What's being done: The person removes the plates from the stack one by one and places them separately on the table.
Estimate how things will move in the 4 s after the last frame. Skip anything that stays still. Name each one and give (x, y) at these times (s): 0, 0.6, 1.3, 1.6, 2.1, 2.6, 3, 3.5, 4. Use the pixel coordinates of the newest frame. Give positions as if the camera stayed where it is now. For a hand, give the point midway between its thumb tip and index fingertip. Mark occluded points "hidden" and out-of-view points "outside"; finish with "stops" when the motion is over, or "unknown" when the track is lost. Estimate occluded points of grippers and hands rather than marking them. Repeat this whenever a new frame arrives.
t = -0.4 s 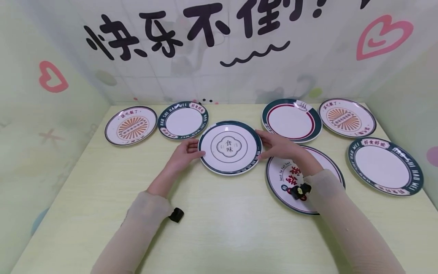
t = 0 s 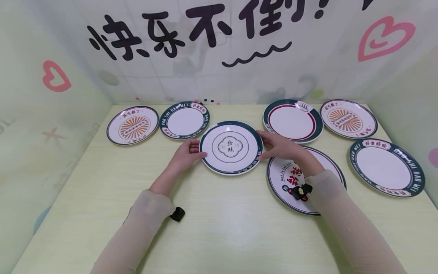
white plate with black flower-shaped emblem: (230, 147) (229, 147) (223, 147) (213, 146) (188, 148) (165, 158) (156, 160) (151, 160) hidden
left hand: (197, 148) (195, 148) (189, 145) (179, 142) (153, 144) (133, 155) (125, 159) (117, 159) unknown

